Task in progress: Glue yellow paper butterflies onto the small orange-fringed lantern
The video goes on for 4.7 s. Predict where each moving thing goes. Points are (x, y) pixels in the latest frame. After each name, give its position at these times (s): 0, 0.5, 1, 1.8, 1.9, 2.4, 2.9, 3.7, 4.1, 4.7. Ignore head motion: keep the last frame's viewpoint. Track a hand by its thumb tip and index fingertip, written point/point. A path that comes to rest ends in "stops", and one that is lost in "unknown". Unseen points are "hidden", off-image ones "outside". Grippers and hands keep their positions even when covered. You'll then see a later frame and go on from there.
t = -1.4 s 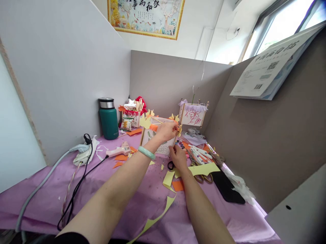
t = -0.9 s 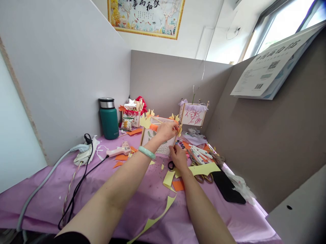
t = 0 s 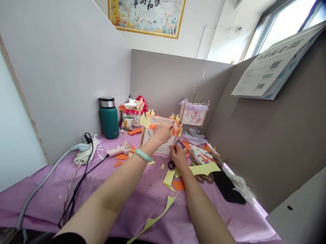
small orange-fringed lantern: (160, 137) (160, 137) (159, 136) (159, 136) (159, 136) (159, 136) (159, 137) (163, 135) (165, 137) (168, 138)
left hand: (172, 127)/(172, 130) (173, 128)/(171, 130) (177, 134)/(178, 130) (180, 131)/(179, 128) (180, 131)/(179, 128) (180, 131)/(179, 128) (180, 132)/(178, 130) (177, 132)/(178, 131) (167, 131)/(162, 130) (163, 129)/(159, 128)
right hand: (171, 146)/(172, 151) (171, 146)/(172, 151) (171, 146)/(172, 150) (172, 149)/(171, 148) (172, 149)/(171, 148) (173, 149)/(171, 148) (172, 148)/(171, 149) (167, 147)/(170, 151) (173, 145)/(170, 151) (183, 142)/(182, 141)

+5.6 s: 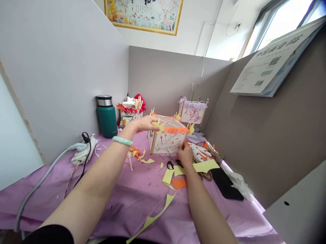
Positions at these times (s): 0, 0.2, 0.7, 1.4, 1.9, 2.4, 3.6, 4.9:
left hand: (158, 129)/(154, 127) (158, 127)/(155, 126) (163, 119)/(166, 107) (177, 130)/(177, 128) (185, 133)/(181, 128) (186, 138)/(187, 129) (182, 138)/(184, 130) (182, 142)/(185, 128)

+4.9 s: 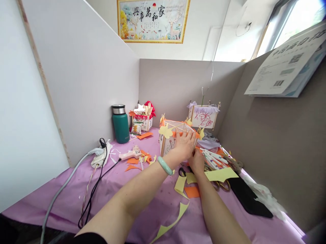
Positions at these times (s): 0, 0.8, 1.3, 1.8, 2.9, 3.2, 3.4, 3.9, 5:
left hand: (193, 148)/(196, 134) (191, 147)/(191, 133) (162, 128)/(162, 122) unknown

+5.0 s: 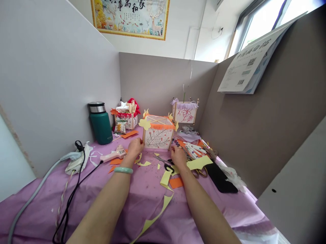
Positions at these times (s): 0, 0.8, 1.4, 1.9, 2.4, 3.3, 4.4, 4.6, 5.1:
black smartphone: (221, 179) (221, 179) (221, 179) (221, 179) (221, 179) (216, 174) (204, 150) (203, 150) (201, 153)
wide yellow paper offcut: (198, 163) (198, 163) (198, 163) (198, 163) (198, 163) (198, 163) (198, 163) (198, 163) (187, 163)
left hand: (143, 143)/(142, 143) (157, 153)/(158, 154) (144, 142)/(143, 131) (141, 138)/(142, 135) (145, 140)/(146, 138) stops
right hand: (172, 149)/(171, 146) (172, 151)/(171, 145) (158, 152)/(162, 152) (168, 148)/(168, 147) (189, 150)/(189, 146) (209, 172)/(217, 164) (200, 157)/(210, 148) (199, 157)/(209, 149) (200, 157)/(199, 149)

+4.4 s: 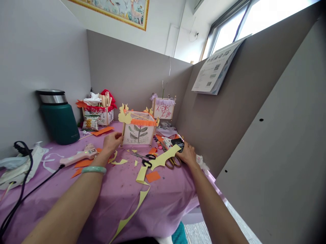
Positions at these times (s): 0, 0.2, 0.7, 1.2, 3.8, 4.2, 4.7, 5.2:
small orange-fringed lantern: (139, 129) (139, 129) (139, 129) (139, 130) (128, 119) (129, 104) (128, 115) (127, 118)
wide yellow paper offcut: (165, 157) (165, 157) (163, 157) (164, 154) (148, 162) stops
right hand: (175, 151)/(184, 142) (175, 150)/(184, 143) (176, 150)/(175, 143) (184, 147)/(180, 145) (141, 127)/(141, 127) (140, 114)/(141, 115) (137, 123)/(137, 123) (137, 129)/(137, 130)

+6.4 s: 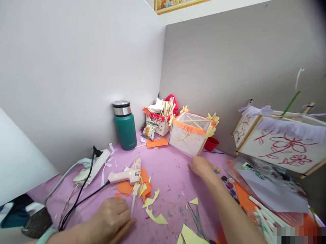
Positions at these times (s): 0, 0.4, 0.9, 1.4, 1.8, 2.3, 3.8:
pink hot glue gun: (128, 175) (128, 175) (128, 175) (128, 175) (132, 173) (132, 152) (85, 168)
left hand: (133, 215)/(128, 224) (125, 218)/(118, 227) (134, 216)/(126, 218) unknown
right hand: (190, 162)/(190, 163) (155, 161)/(158, 161) (158, 166)/(160, 165) (156, 177)/(156, 180) (149, 180)/(149, 180) (158, 177)/(157, 177) (143, 164)/(141, 165)

